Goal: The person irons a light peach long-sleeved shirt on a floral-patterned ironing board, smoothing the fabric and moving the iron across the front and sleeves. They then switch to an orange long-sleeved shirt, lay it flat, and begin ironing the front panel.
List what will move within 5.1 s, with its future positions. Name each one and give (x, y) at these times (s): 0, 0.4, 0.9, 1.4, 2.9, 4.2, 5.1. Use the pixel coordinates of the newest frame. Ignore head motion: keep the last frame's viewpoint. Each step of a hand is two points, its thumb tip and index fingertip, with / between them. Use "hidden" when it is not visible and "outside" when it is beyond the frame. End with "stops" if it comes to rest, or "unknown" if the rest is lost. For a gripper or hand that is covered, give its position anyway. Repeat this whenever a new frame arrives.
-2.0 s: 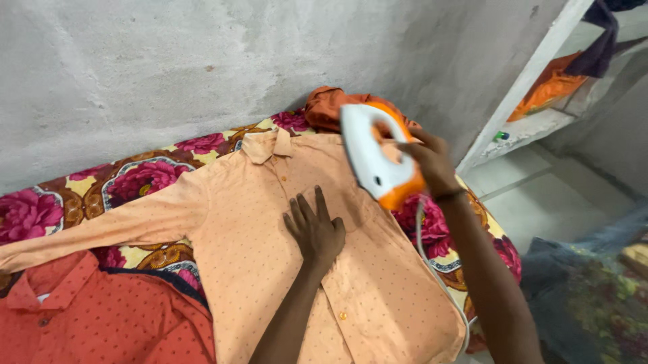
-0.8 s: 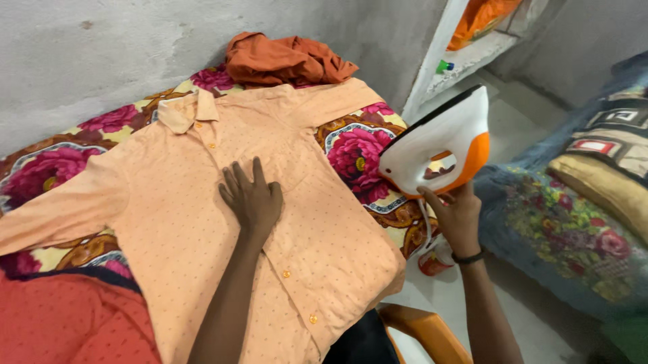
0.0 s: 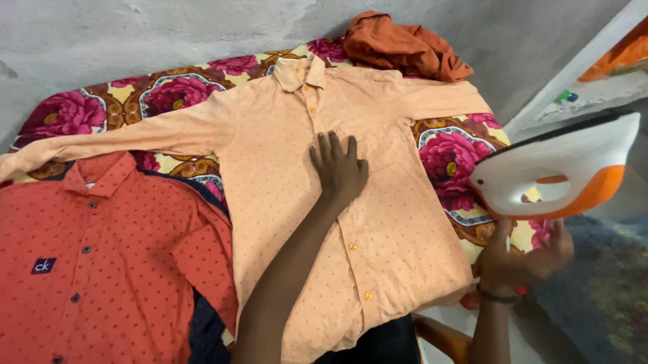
light peach long-sleeved shirt: (332, 202) (332, 202) (332, 202) (318, 180) outside outside (94, 296)
left hand: (363, 163)/(350, 139) (340, 135)/(336, 134) (231, 114)/(219, 99) (234, 111)/(209, 105) unknown
right hand: (501, 220)/(544, 222) (391, 165)/(400, 153) (375, 99)/(394, 83) (376, 93)/(392, 97) outside (11, 204)/(9, 184) (133, 194)/(157, 190)

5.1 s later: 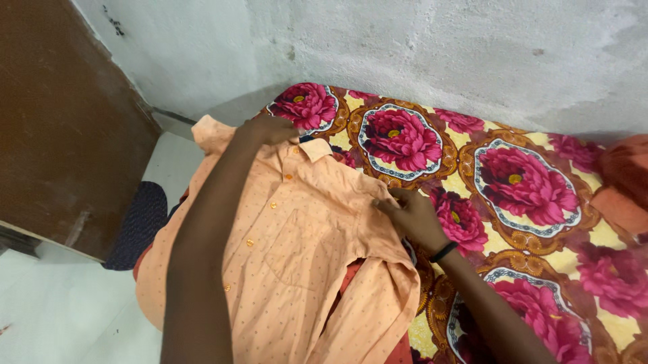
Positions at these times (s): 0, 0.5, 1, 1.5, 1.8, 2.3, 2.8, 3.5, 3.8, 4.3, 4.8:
light peach long-sleeved shirt: (283, 253) (281, 249) (269, 251) (276, 276) (269, 287) (270, 282) (253, 313) (435, 210) stops
left hand: (291, 143)/(294, 130) (283, 152)/(293, 138) (237, 158)/(222, 125) (162, 296)/(153, 292) (108, 316)/(109, 311) (135, 309)/(132, 303) (421, 342)/(427, 306) (580, 260)/(583, 229) (563, 244)/(561, 214) (557, 230)/(569, 203) (561, 235)/(567, 205)
right hand: (377, 203)/(391, 208) (385, 197)/(394, 206) (400, 230)/(410, 205) outside outside outside outside/(362, 340) (597, 298)/(615, 286) (592, 239)/(629, 221) (565, 235)/(584, 212) (565, 238)/(592, 218)

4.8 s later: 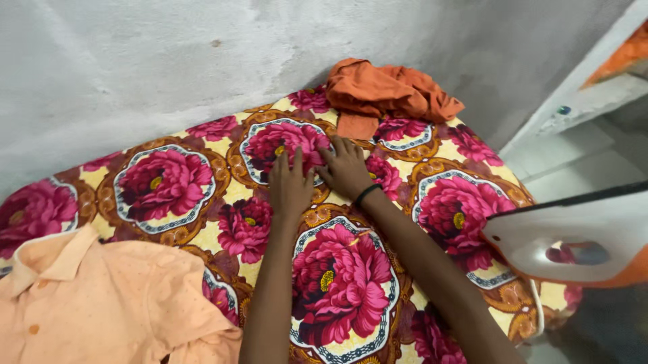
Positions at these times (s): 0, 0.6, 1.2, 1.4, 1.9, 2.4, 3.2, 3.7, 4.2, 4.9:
orange long-sleeved shirt: (390, 93) (385, 87) (304, 101) (292, 139) (316, 171) (346, 234) (367, 300) (351, 275) (354, 241) (364, 240)
left hand: (312, 169)/(298, 146) (311, 165)/(298, 149) (314, 167)/(303, 151) (315, 171)/(309, 164) (361, 201)/(358, 179) (305, 257)/(300, 244) outside/(214, 362) (235, 211)/(220, 210) (325, 142)/(318, 119) (341, 104)/(348, 96)
right hand: (318, 169)/(320, 143) (378, 105)/(386, 75) (245, 149)/(207, 128) (282, 108)/(273, 88) (386, 149)/(395, 139) (407, 280)/(399, 269) (462, 326)/(444, 312) (396, 190)/(411, 174) (384, 152)/(384, 141) (412, 137)/(399, 126)

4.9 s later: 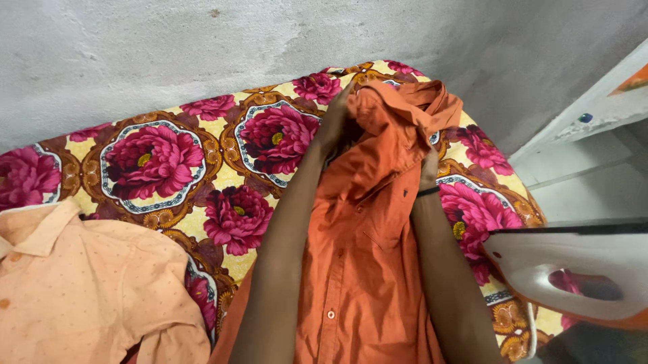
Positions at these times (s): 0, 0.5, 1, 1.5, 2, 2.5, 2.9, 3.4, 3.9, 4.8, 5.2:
white and orange iron: (573, 273) (573, 273) (573, 273) (573, 273) (573, 273) (573, 273) (573, 273) (573, 273) (573, 273) (636, 236) (609, 193)
orange long-sleeved shirt: (359, 238) (349, 250) (349, 245) (337, 242) (336, 242) (330, 228) (339, 226) (334, 227) (333, 240) (325, 234) (325, 234)
left hand: (349, 92)/(358, 84) (256, 50)/(262, 55) (301, 170)/(294, 127) (78, 86)/(86, 92) (151, 154)/(145, 145) (245, 123)/(249, 121) (245, 132)/(242, 133) (263, 274)/(245, 261) (210, 340)/(199, 302) (306, 164)/(288, 151) (259, 137)/(250, 132)
right hand: (422, 134)/(409, 120) (421, 136)/(411, 120) (410, 129)/(395, 119) (397, 119)/(393, 110) (367, 133)/(371, 125) (360, 70)/(357, 55) (363, 87)/(390, 59) (381, 219)/(403, 212) (468, 339)/(451, 313) (580, 257)/(588, 252) (585, 209)/(612, 195)

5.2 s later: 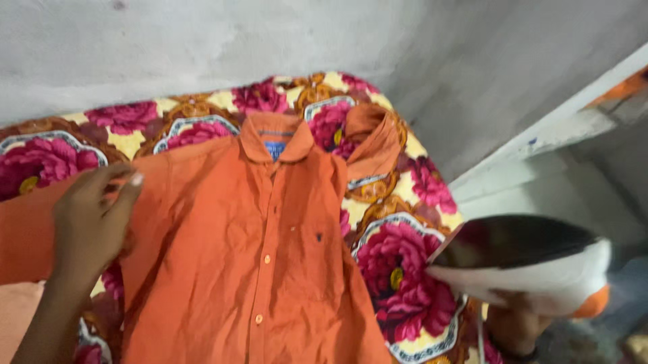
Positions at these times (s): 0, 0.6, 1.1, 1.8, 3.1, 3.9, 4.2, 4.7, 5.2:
white and orange iron: (526, 267) (490, 248) (492, 249) (508, 288) (494, 294) stops
orange long-sleeved shirt: (261, 253) (261, 253) (261, 253) (251, 267) (246, 302) (253, 278) (259, 289) (254, 273) (254, 279)
left hand: (135, 183)/(128, 172) (83, 276)/(76, 255) (134, 337)/(120, 317) (100, 204)/(75, 176) (125, 281)/(116, 256) outside outside (148, 179)/(127, 142) (161, 199)/(146, 173)
right hand: (505, 279)/(531, 267) (467, 276)/(498, 250) (476, 286)/(484, 290) (392, 353)/(419, 327) (353, 189)/(361, 178) (393, 144)/(414, 149) (424, 130)/(442, 132) (259, 151)/(267, 144) (269, 146)/(278, 136)

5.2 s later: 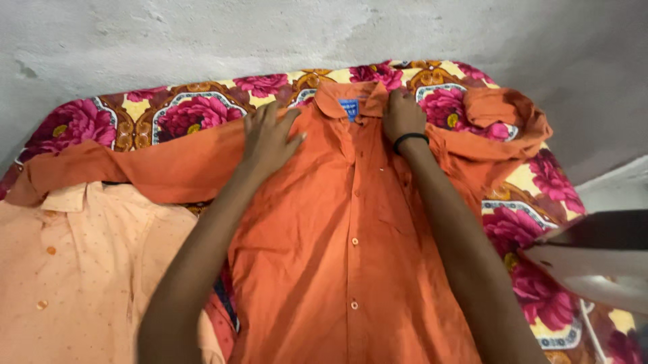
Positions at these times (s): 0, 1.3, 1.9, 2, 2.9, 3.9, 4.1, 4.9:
orange long-sleeved shirt: (352, 227) (368, 306) (372, 276) (370, 258) (370, 218) stops
left hand: (303, 136)/(296, 113) outside (300, 248)/(288, 208) (339, 197)/(330, 148) (361, 137)/(346, 109) (360, 138)/(344, 110) stops
right hand: (385, 106)/(395, 97) outside (461, 188)/(474, 173) (461, 117)/(474, 93) (570, 70)/(619, 74) (535, 96)/(559, 86) (483, 99)/(484, 99) (515, 96)/(523, 92)

